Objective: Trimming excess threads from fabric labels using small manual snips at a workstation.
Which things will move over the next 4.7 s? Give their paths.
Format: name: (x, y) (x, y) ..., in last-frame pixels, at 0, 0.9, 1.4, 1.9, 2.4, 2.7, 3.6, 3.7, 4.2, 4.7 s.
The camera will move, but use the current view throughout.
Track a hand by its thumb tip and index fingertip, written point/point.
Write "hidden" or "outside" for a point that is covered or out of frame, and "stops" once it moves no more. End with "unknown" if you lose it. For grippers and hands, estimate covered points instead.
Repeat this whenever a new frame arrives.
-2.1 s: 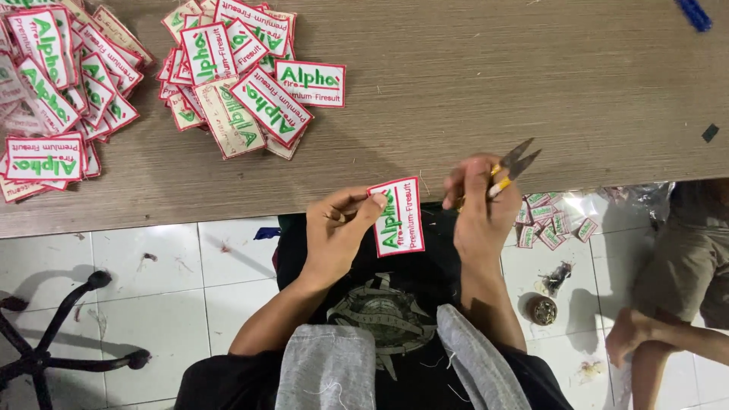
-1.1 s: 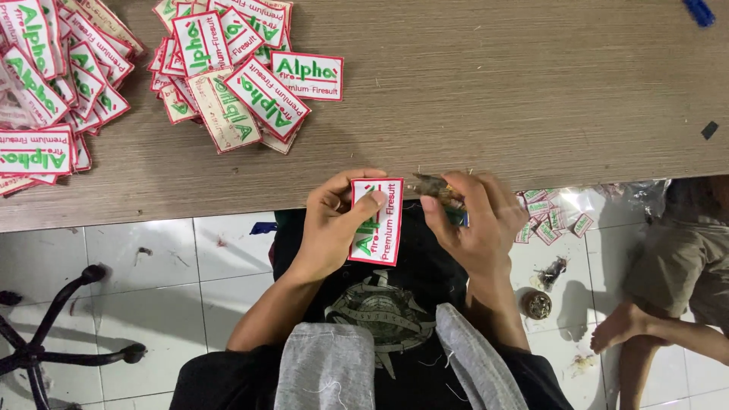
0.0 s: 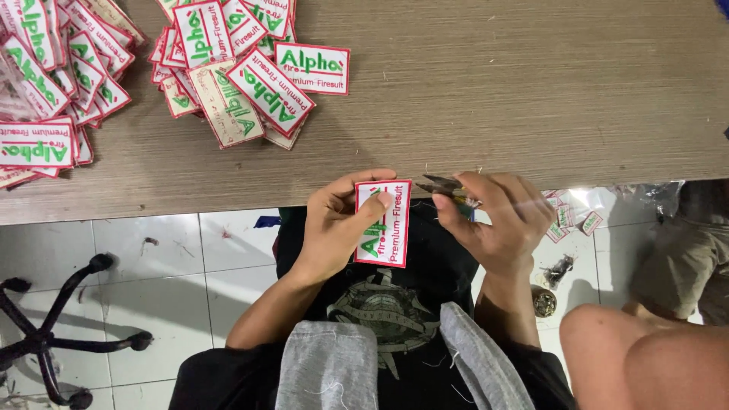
yellow-handled thread snips: (453, 192) (458, 196) (445, 206) (464, 199) (469, 201) (445, 202) (447, 206) (447, 208) (433, 218) (435, 214)
left hand: (389, 196)/(389, 178) (387, 193)/(397, 183) (389, 197)/(394, 184) (389, 198)/(396, 185) (385, 196)/(390, 181) (392, 200)/(393, 184) (380, 194)/(394, 178) (379, 193)/(392, 179) (341, 144)/(363, 132) (408, 230)/(395, 153)
right hand: (436, 193)/(455, 177) (443, 203)/(458, 184) (428, 205)/(450, 200) (438, 231)/(446, 190) (430, 199)/(433, 202) (418, 202)/(419, 210) (426, 205)/(449, 201) (431, 207)/(452, 206) (408, 221)/(412, 231) (409, 221)/(415, 232)

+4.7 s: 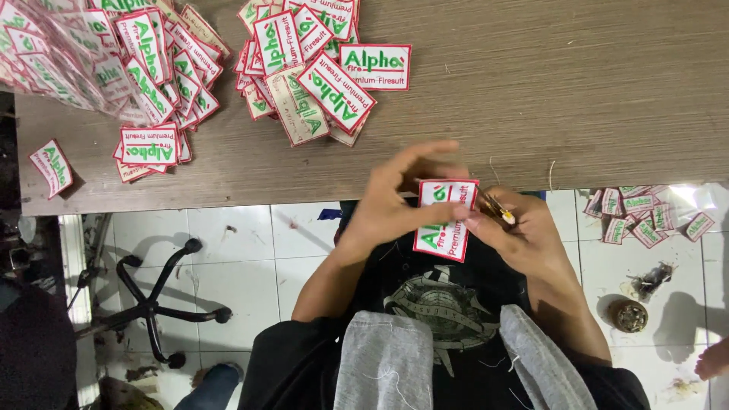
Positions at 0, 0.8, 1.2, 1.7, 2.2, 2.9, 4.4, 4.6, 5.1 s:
white Alpha fabric label with red border: (445, 219) (472, 198) (456, 188) (445, 183) (447, 182) (446, 183) (440, 192) (439, 193) (443, 198)
yellow-handled thread snips: (499, 208) (530, 193) (508, 187) (505, 195) (498, 196) (525, 190) (518, 193) (524, 191) (514, 195)
left hand: (468, 224)/(457, 145) (438, 224)/(444, 176) (456, 202)/(456, 201) (446, 197)/(446, 207) (450, 194)/(445, 195) (451, 197)/(447, 198) (455, 206)/(455, 198) (455, 205)/(453, 201) (457, 209)/(454, 206)
right hand: (470, 215)/(476, 226) (482, 194)/(486, 199) (511, 195)/(495, 179) (486, 190)/(510, 179) (481, 194)/(495, 186) (507, 194)/(521, 180) (495, 195)/(526, 182) (500, 195)/(534, 182) (491, 201)/(521, 184)

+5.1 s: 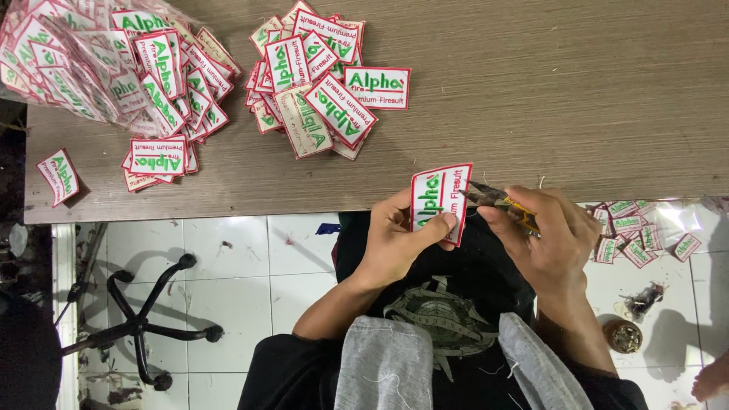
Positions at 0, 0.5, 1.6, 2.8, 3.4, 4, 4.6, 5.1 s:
white Alpha fabric label with red border: (441, 205) (441, 205) (479, 195) (467, 199) (492, 187) (469, 186) (480, 196) (469, 205)
yellow-handled thread snips: (506, 204) (502, 211) (544, 189) (501, 222) (552, 208) (538, 213) (480, 217) (523, 207)
left hand: (453, 216)/(451, 213) (453, 217)/(451, 217) (487, 252)/(482, 241) (454, 221)/(458, 221) (452, 202)/(447, 179) (438, 190)/(445, 179) (443, 198)/(458, 195) (455, 203)/(451, 192)
right hand: (485, 209)/(512, 193) (483, 220)/(506, 203) (507, 172)/(510, 194) (480, 228)/(505, 213) (515, 193)/(511, 203) (534, 220)/(542, 207) (462, 211)/(481, 202) (489, 193)/(499, 197)

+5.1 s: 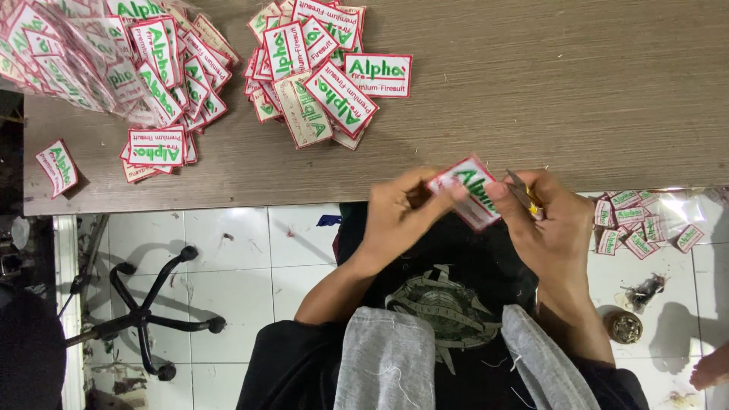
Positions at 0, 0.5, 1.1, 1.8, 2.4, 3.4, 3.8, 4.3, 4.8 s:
white Alpha fabric label with red border: (473, 194) (474, 184) (477, 181) (483, 189) (482, 188) (461, 223) (472, 221) (453, 244) (461, 237)
yellow-handled thread snips: (527, 196) (533, 189) (490, 195) (496, 194) (491, 200) (496, 206) (500, 202) (488, 211) (495, 209)
left hand: (458, 192)/(454, 181) (447, 174)/(447, 163) (453, 181)/(455, 171) (459, 190)/(458, 175) (462, 193)/(458, 178) (449, 204)/(456, 197) (455, 212)/(458, 202) (449, 221)/(451, 222) (442, 212)/(452, 206)
right hand: (493, 182)/(503, 186) (494, 183)/(534, 168) (472, 197)/(497, 195) (476, 195)/(499, 189) (472, 200)/(498, 198) (467, 206)/(515, 206) (478, 212)/(507, 204) (464, 218)/(513, 208) (470, 216)/(510, 208)

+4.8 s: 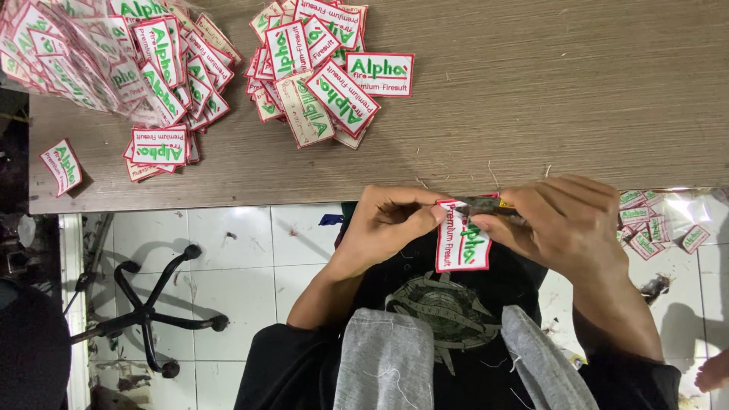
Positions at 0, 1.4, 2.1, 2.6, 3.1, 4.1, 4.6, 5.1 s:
white Alpha fabric label with red border: (462, 236) (472, 186) (469, 184) (472, 197) (471, 202) (474, 209) stops
yellow-handled thread snips: (497, 207) (478, 214) (499, 196) (495, 201) (500, 205) (494, 263) (502, 216) (492, 217)
left hand: (443, 210)/(454, 205) (453, 201)/(449, 189) (447, 171)/(447, 161) (437, 185)/(446, 176) (438, 191)/(442, 183) (450, 191)/(452, 182) (446, 189)/(453, 182) (443, 192)/(450, 186)
right hand: (471, 214)/(512, 207) (478, 198)/(476, 195) (481, 206)/(497, 186) (473, 197)/(498, 191) (474, 202)/(506, 198) (465, 272)/(488, 250) (476, 212)/(508, 211) (469, 217)/(501, 219)

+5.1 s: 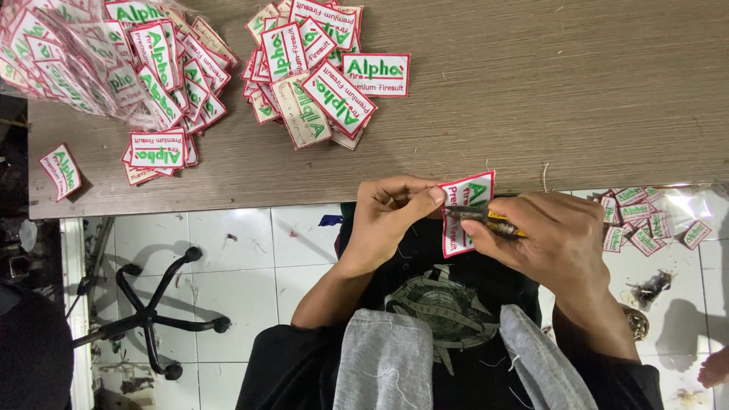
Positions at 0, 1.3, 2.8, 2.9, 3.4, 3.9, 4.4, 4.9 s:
white Alpha fabric label with red border: (468, 213) (483, 200) (476, 207) (476, 209) (470, 216) (476, 211) (495, 196) (479, 207)
yellow-handled thread snips: (489, 218) (531, 200) (508, 209) (508, 210) (504, 209) (544, 195) (546, 199) (525, 207)
left hand: (439, 193)/(447, 187) (460, 198)/(460, 188) (447, 199)/(454, 193) (448, 200)/(455, 193) (449, 203)/(457, 199) (448, 202)/(455, 200) (479, 243)/(478, 227) (468, 194)/(472, 191)
right hand: (465, 218)/(498, 219) (501, 187)/(507, 206) (481, 212)/(517, 205) (477, 214)/(516, 205) (480, 220)/(513, 201) (520, 201)/(554, 186) (516, 189)/(527, 220) (495, 191)/(505, 210)

